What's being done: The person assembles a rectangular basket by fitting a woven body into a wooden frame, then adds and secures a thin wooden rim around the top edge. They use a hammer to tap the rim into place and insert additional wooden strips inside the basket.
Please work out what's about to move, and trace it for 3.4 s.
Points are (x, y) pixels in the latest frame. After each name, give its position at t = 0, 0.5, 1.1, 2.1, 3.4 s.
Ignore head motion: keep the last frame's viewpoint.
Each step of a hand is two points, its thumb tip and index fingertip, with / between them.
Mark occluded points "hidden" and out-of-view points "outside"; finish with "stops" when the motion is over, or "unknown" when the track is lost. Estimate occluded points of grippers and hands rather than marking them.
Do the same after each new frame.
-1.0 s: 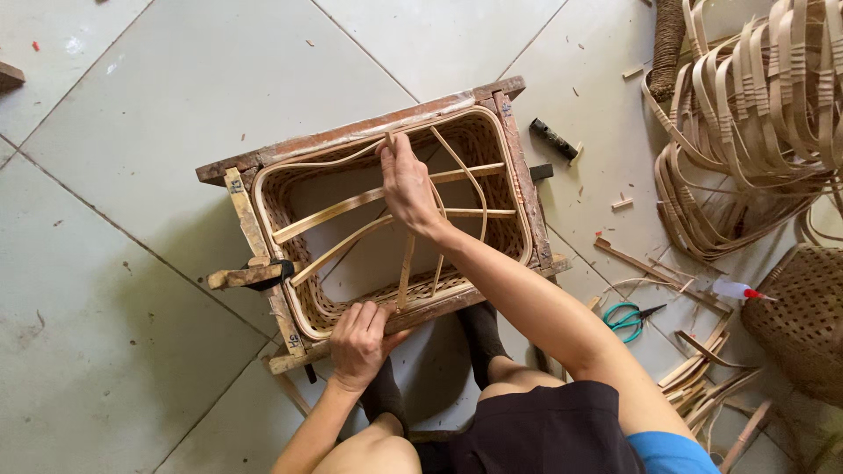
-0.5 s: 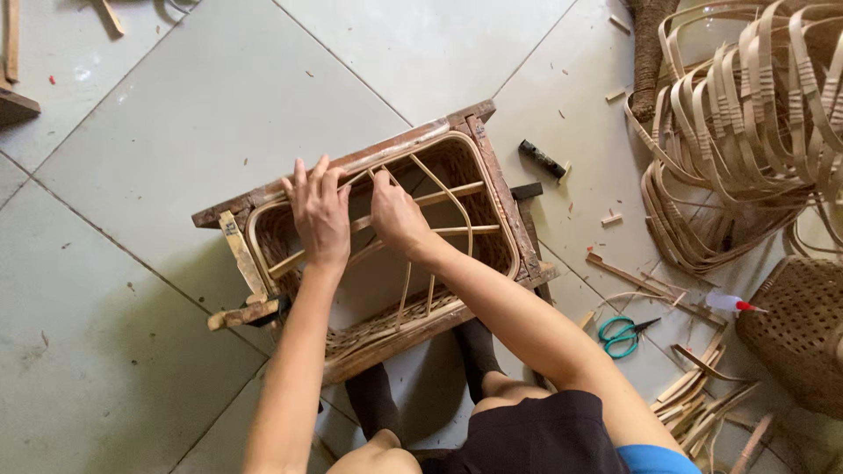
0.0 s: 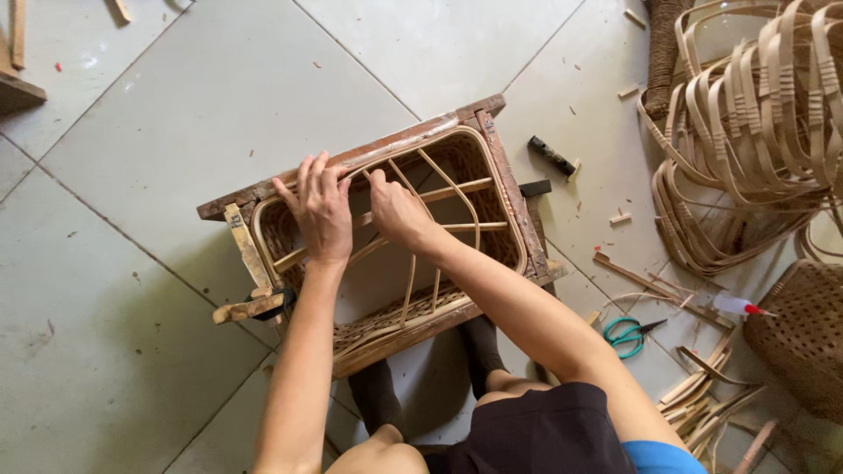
wooden frame with woven basket: (382, 242) (384, 243) (395, 248) (394, 245) (313, 235)
left hand: (349, 170)/(342, 160) (372, 204)/(361, 170) (320, 199)/(318, 182) (281, 200)/(268, 164) (329, 353)/(317, 332)
right hand: (377, 188)/(377, 184) (381, 197)/(375, 181) (347, 182)/(324, 147) (351, 194)/(329, 158) (512, 309)/(509, 295)

